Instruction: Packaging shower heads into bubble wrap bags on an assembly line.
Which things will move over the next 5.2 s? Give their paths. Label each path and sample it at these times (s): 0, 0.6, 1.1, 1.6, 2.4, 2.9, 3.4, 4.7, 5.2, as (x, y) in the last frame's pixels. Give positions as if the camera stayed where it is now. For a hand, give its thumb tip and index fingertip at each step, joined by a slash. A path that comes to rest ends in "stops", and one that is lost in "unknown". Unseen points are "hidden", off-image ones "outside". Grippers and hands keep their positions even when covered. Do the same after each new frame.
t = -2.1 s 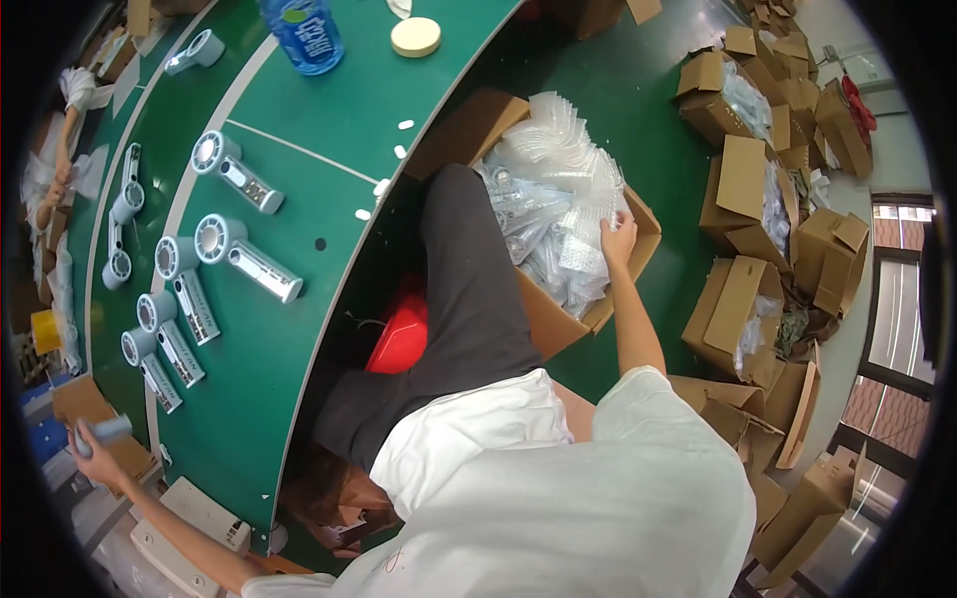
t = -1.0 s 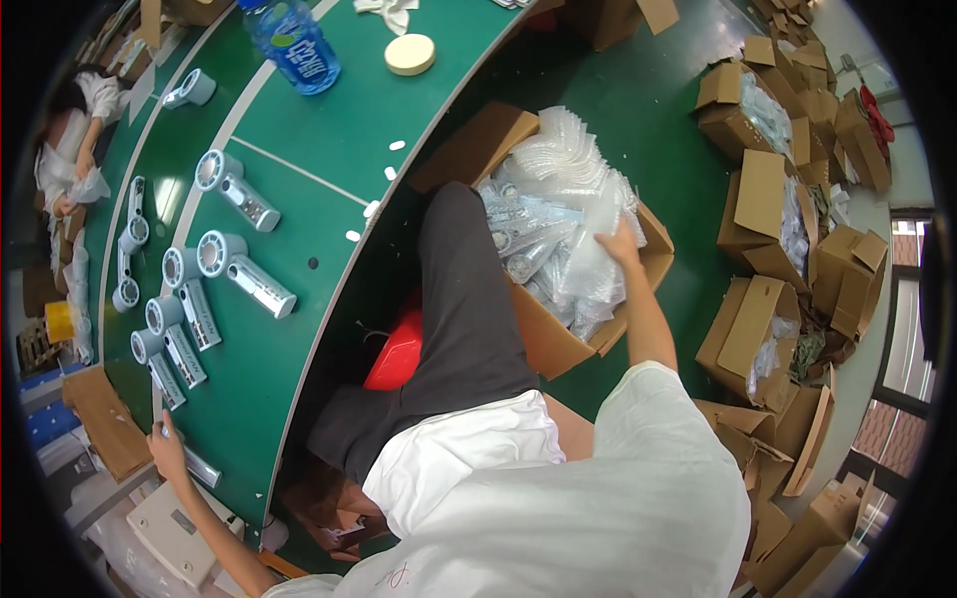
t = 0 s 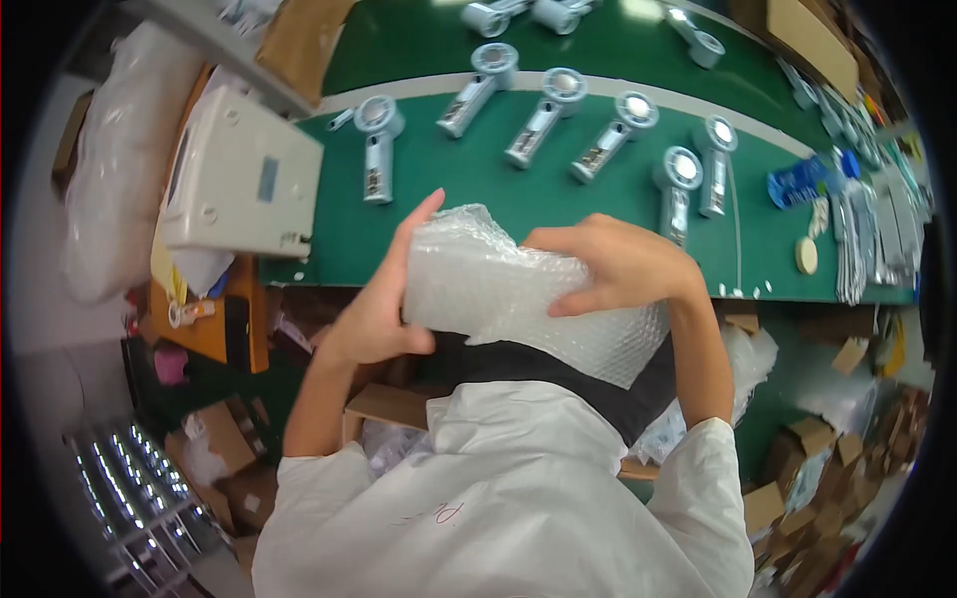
light blue shower head: (378, 145) (378, 145) (378, 145) (392, 112) (603, 264) (574, 309) (552, 259) (500, 139) (797, 222)
stack of bubble wrap bags: (523, 296) (474, 227) (396, 261) (410, 245) (402, 209) stops
bubble wrap bag: hidden hidden hidden hidden hidden hidden hidden (465, 87) (744, 224)
left hand: (449, 349)/(432, 193) (464, 267)/(403, 203) (348, 269)/(335, 252) (357, 243)/(334, 218) (434, 236)/(418, 238) (428, 237)/(415, 241) (431, 235)/(418, 238) (448, 163)/(440, 181) (754, 195)/(751, 189)
right hand: (571, 314)/(546, 268) (498, 252)/(464, 191) (432, 197)/(443, 151) (380, 136)/(389, 134) (497, 336)/(492, 282) (592, 365)/(574, 326) (557, 311)/(556, 264) (526, 164)/(523, 136) (770, 254)/(687, 247)

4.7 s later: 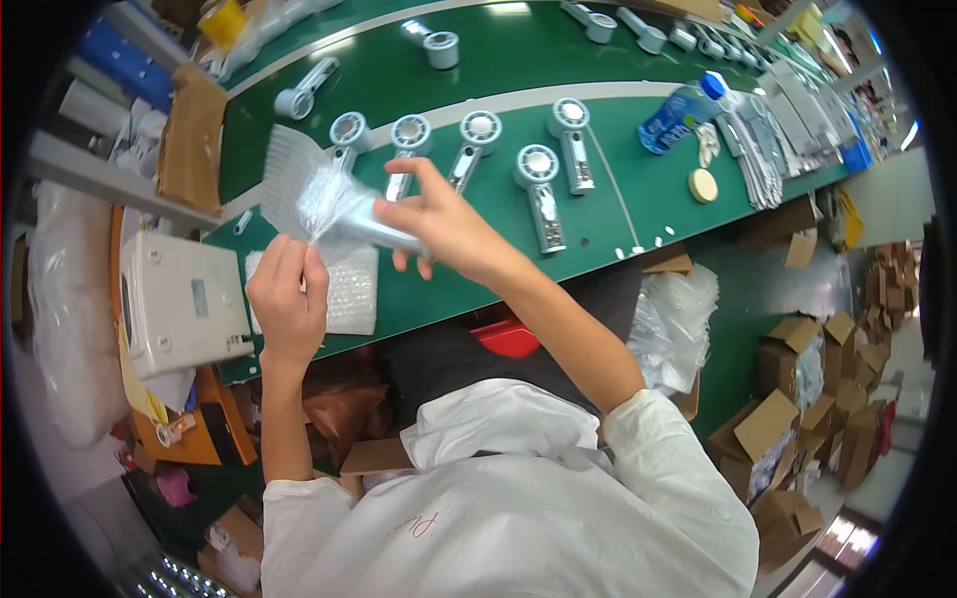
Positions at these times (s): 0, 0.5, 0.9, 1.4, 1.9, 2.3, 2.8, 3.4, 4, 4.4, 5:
light blue shower head: (351, 214) (587, 197) (464, 221) (655, 194) (652, 162) (652, 172) stops
light blue shower head: (304, 90) (304, 90) (304, 90) (277, 110) (287, 135) (424, 290) (500, 288) (489, 259) (351, 278) (342, 290) (439, 193)
bubble wrap bag: (307, 187) (516, 231) (455, 218) (656, 202) (650, 167) (651, 177) stops
bubble wrap bag: hidden hidden hidden hidden hidden hidden hidden hidden (311, 297) (313, 291) (423, 172)
left hand: (316, 252)/(315, 269) (538, 190)/(534, 186) (540, 275)/(536, 267) (278, 122)/(254, 108) (287, 181)/(253, 121) (424, 305)/(362, 233) (359, 299)/(337, 294) (336, 304)/(333, 300) (330, 299)/(330, 297) (308, 296)/(315, 307) (401, 191)/(400, 207)
right hand: (377, 227)/(374, 199) (619, 215)/(524, 248) (574, 220)/(507, 224) (653, 243)/(647, 209) (630, 201)/(650, 154) (474, 314)/(443, 237) (532, 317)/(492, 282) (505, 288)/(473, 254) (393, 300)/(364, 266) (394, 305)/(363, 274) (528, 212)/(463, 203)

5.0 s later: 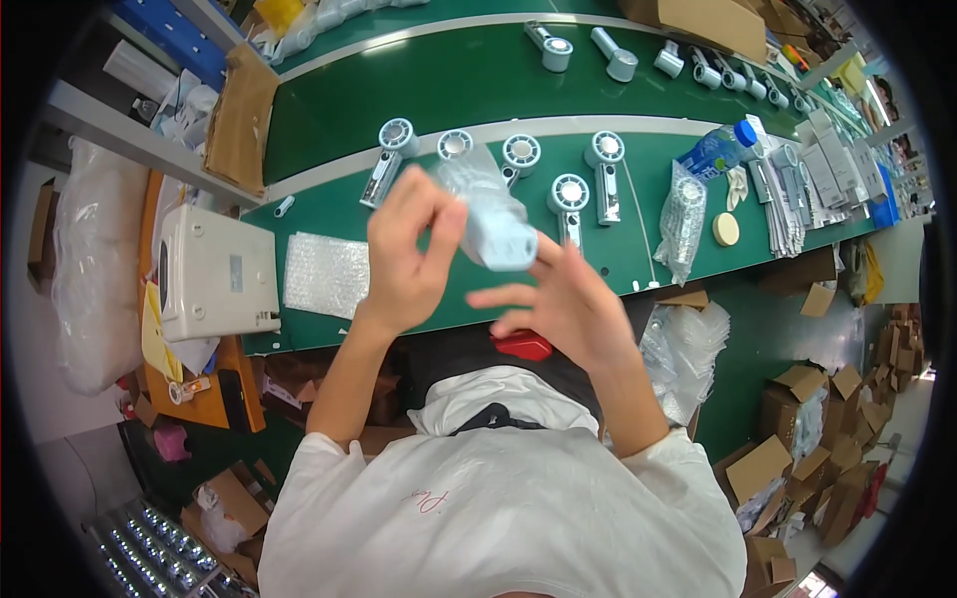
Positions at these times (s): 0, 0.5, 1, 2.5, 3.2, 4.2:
light blue shower head: (487, 217) (602, 276) (660, 221) (658, 204) stops
light blue shower head: (387, 160) (387, 160) (390, 152) (507, 272) (469, 279) (392, 286)
bubble wrap bag: (476, 194) (597, 268) (658, 224) (654, 208) stops
left hand: (454, 210)/(452, 224) (613, 377)/(619, 370) (388, 170)/(372, 148) (382, 307)/(381, 301) (397, 305)/(387, 309) (352, 277)/(359, 287)
right hand: (563, 247)/(507, 226) (637, 312)/(616, 279) (648, 255)/(653, 220) (524, 316)/(510, 264) (500, 324)/(485, 271) (427, 312)/(414, 276)

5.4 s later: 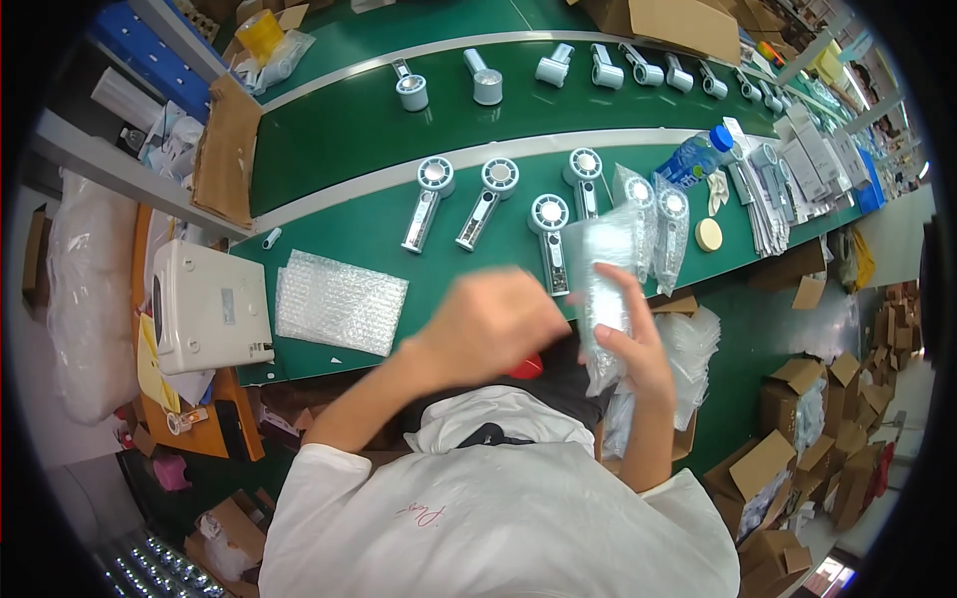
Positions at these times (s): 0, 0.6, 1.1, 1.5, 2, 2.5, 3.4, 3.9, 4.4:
light blue shower head: (606, 292) (635, 196) (624, 205) (619, 213) stops
light blue shower head: (428, 200) (398, 187) (399, 274) (391, 362) (462, 305) (462, 289) (383, 314) (419, 262) (431, 257)
bubble wrap bag: (604, 292) (635, 196) (623, 208) (618, 218) stops
bubble wrap bag: hidden hidden hidden hidden hidden hidden (335, 306) (387, 223) (402, 233)
left hand: (537, 305)/(535, 302) (412, 205)/(392, 186) (419, 311)/(396, 256) (345, 401)/(433, 314) (432, 331)/(437, 296) (381, 321)/(374, 319) (342, 296)/(344, 301) (377, 290)/(381, 295) (401, 255)/(389, 263)
right hand: (592, 327)/(582, 266) (615, 232)/(613, 194) (615, 243)/(606, 210) (615, 249)/(615, 226) (468, 359)/(459, 322) (467, 336)/(467, 297) (424, 334)/(405, 295) (447, 262)/(437, 257) (473, 193)/(405, 209)

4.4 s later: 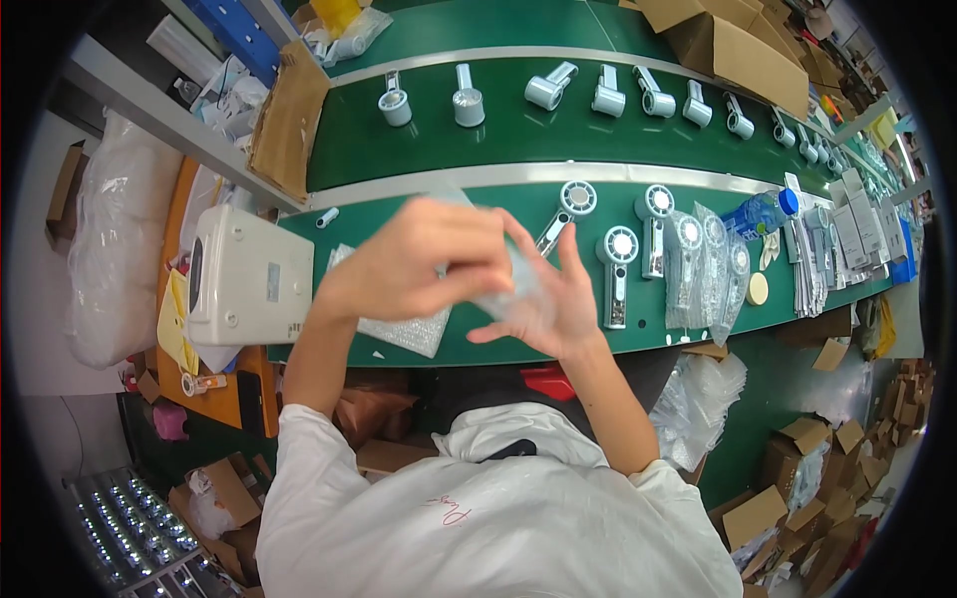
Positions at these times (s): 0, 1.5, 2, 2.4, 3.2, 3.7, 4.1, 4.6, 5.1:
light blue shower head: (511, 277) (488, 240) stops
light blue shower head: (467, 97) (500, 365) (557, 377) (623, 388) (456, 325) (431, 325) (482, 278) (650, 335) (707, 253)
light blue shower head: (393, 100) (393, 100) (393, 100) (393, 100) (393, 100) (393, 100) (393, 100) (393, 100) (352, 107)
bubble wrap bag: hidden hidden hidden hidden hidden (395, 302) (453, 231) (646, 337) (704, 257)
left hand: (499, 277)/(484, 282) (459, 337)/(480, 302) (431, 329)/(420, 321) (405, 328)/(409, 325) (413, 325)/(409, 328) (390, 314)/(394, 324) (449, 308)/(445, 320) (635, 347)/(618, 338) (377, 118)/(348, 95)
right hand: (566, 221)/(488, 220) (535, 382)/(505, 344) (560, 407)/(538, 371) (617, 407)/(601, 415) (480, 360)/(476, 323) (467, 350)/(459, 319) (508, 278)/(483, 267) (681, 292)/(593, 270) (688, 301)/(697, 252)

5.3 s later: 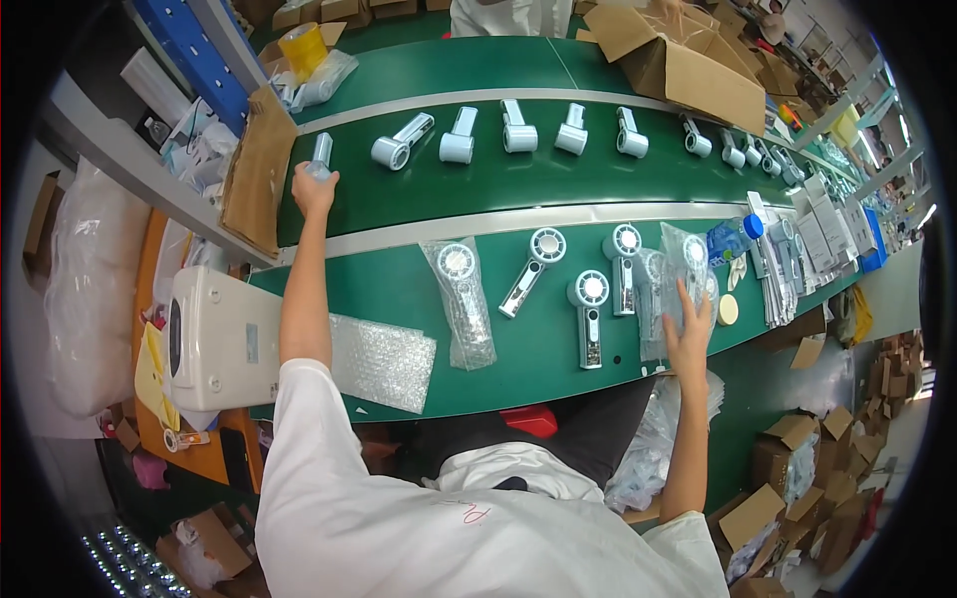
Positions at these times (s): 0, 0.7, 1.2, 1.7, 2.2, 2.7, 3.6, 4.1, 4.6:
light blue shower head: (318, 160) (496, 429) (489, 371) (467, 373) (410, 370) (413, 312) (411, 253) (425, 283) (425, 283)
light blue shower head: (401, 142) (401, 142) (401, 142) (401, 142) (401, 142) (401, 142) (339, 149) (352, 272) (474, 372)
bubble wrap bag: hidden hidden hidden hidden (369, 355) (404, 281) (409, 261) (422, 290) (422, 290)
left hand: (334, 177)/(307, 162) (444, 444)/(493, 421) (403, 382)/(396, 375) (392, 377)/(393, 377) (373, 361)/(376, 371) (368, 295)/(366, 306) (340, 164)/(318, 145) (345, 308)/(305, 257) (414, 383)/(401, 369)
right hand: (668, 322)/(681, 286) (585, 356)/(500, 394) (510, 409)/(507, 364) (489, 416)/(479, 375) (449, 391)/(437, 359) (452, 310)/(422, 308) (412, 307)/(413, 259) (437, 333)/(425, 278) (484, 395)/(485, 342)

